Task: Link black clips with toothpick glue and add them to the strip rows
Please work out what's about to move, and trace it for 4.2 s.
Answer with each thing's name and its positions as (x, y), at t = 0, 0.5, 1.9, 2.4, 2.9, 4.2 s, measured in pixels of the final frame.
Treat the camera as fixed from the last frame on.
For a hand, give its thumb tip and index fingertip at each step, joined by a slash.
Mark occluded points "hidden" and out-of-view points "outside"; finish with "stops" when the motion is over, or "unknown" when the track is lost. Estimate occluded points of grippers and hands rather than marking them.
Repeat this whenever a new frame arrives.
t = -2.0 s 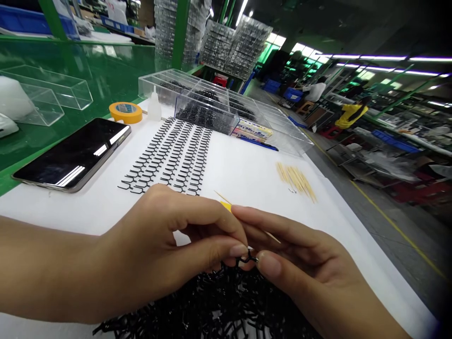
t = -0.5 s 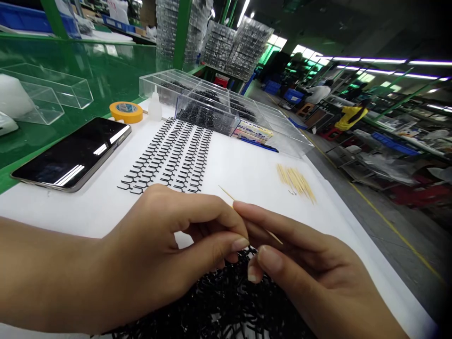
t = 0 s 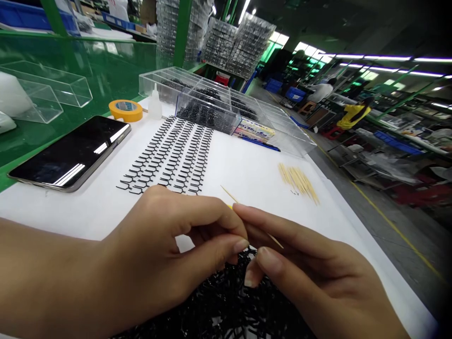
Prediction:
wooden toothpick: (252, 217) (251, 217) (255, 220) (256, 220) (252, 223) (256, 203)
black Y-shaped clip: (251, 250) (248, 248) (258, 257) (261, 257) (255, 254) (225, 233)
left hand: (234, 236)/(238, 261) (235, 238)/(244, 254) (237, 244)/(247, 257) (241, 262)/(255, 267) (217, 267)/(256, 258) (214, 233)/(222, 242)
right hand: (243, 241)/(243, 204) (243, 243)/(240, 205) (258, 250)/(237, 207) (255, 254)/(254, 208) (252, 256)/(239, 218) (255, 191)/(249, 210)

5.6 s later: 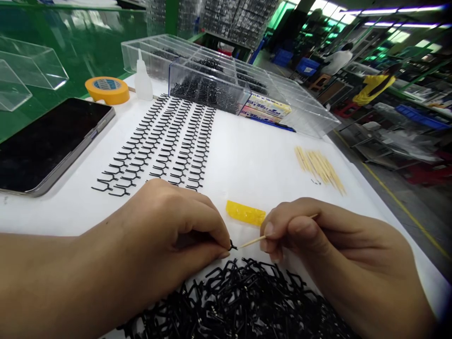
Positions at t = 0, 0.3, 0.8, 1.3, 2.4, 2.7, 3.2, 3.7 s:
wooden toothpick: (278, 232) (278, 231) (282, 230) (314, 217) (314, 225) (314, 227) (316, 225) (311, 224)
black Y-shaped clip: (231, 246) (231, 246) (231, 245) (184, 167) (141, 188) (140, 189) (138, 186) hidden
left hand: (219, 245)/(227, 258) (220, 244)/(228, 258) (217, 245)/(227, 259) (188, 159)/(186, 167) (142, 187)/(144, 200) (141, 187)/(144, 197) (137, 184)/(141, 194) (159, 275)/(165, 285)
right hand: (273, 211)/(266, 244) (273, 209)/(266, 243) (281, 205)/(272, 241) (313, 191)/(293, 229) (327, 196)/(298, 239) (326, 196)/(300, 240) (325, 196)/(301, 240) (323, 199)/(296, 238)

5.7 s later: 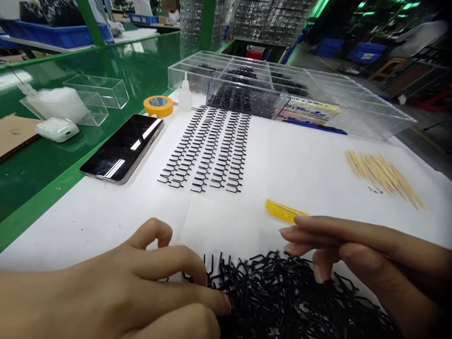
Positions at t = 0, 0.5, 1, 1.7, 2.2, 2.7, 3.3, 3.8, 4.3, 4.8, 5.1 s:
wooden toothpick: hidden hidden hidden (341, 233) (338, 238) (340, 246) (356, 262) hidden hidden (389, 213) (333, 210)
black Y-shaped clip: hidden hidden hidden (343, 265) (340, 271) (342, 281) (348, 293) hidden hidden hidden (289, 238)

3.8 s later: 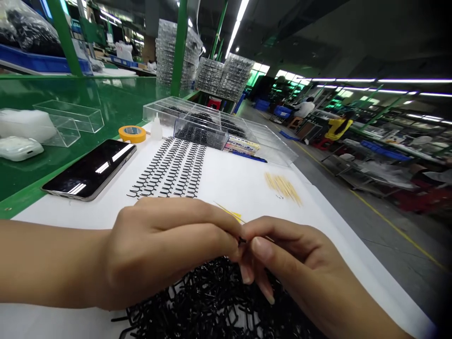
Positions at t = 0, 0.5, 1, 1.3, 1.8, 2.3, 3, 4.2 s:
wooden toothpick: (243, 223) (251, 232) (255, 198) (246, 205) (242, 206) (242, 206) (242, 216) (244, 203)
black Y-shaped clip: (242, 242) (249, 258) (231, 217) (221, 224) (219, 230) (218, 228) stops
left hand: (215, 242)/(259, 264) (211, 266)/(267, 287) (219, 221)/(227, 231) (213, 223)/(215, 231) (214, 229)/(214, 235) (215, 231)/(216, 234) (213, 233)/(214, 236) (217, 228)/(216, 231)
right hand: (243, 236)/(227, 242) (243, 250)/(232, 255) (251, 205)/(237, 194) (243, 196)/(239, 208) (242, 194)/(239, 212) (243, 193)/(240, 210) (244, 203)/(240, 222) (244, 192)/(241, 210)

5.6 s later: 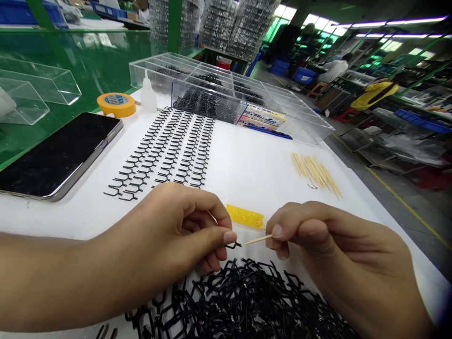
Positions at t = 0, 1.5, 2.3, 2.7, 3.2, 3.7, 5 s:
wooden toothpick: (278, 234) (298, 217) (310, 226) (313, 229) (315, 228) (316, 228) (312, 216)
black Y-shaped clip: (233, 245) (184, 178) (175, 200) (175, 198) (179, 198) stops
black Y-shaped clip: hidden hidden hidden hidden hidden (195, 305) (230, 267)
left hand: (236, 233)/(233, 252) (182, 176)/(184, 185) (174, 197)/(172, 206) (173, 194)/(172, 204) (186, 260)/(187, 262) (195, 298)/(193, 305) (230, 271)/(219, 267)
right hand: (292, 219)/(276, 245) (316, 193)/(291, 221) (326, 201)/(301, 238) (333, 200)/(305, 234) (332, 201)/(306, 238) (327, 197)/(301, 234) (315, 197)/(294, 226)

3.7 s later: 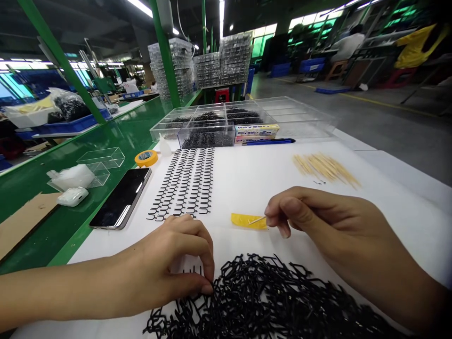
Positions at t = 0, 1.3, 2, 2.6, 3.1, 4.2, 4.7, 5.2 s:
wooden toothpick: (273, 215) (271, 208) (260, 238) (257, 244) (260, 253) hidden hidden (252, 243)
black Y-shaped clip: (211, 287) (222, 250) (248, 252) (245, 258) (247, 268) (228, 254) (226, 255) hidden
left hand: (212, 284)/(209, 286) (222, 252)/(215, 250) (240, 246)/(241, 253) (240, 250)/(239, 263) (235, 258)/(236, 270) unknown
right hand: (269, 193)/(270, 222) (269, 195)/(264, 217) (244, 246)/(238, 257) (241, 250)/(240, 265) (239, 261)/(237, 276) unknown

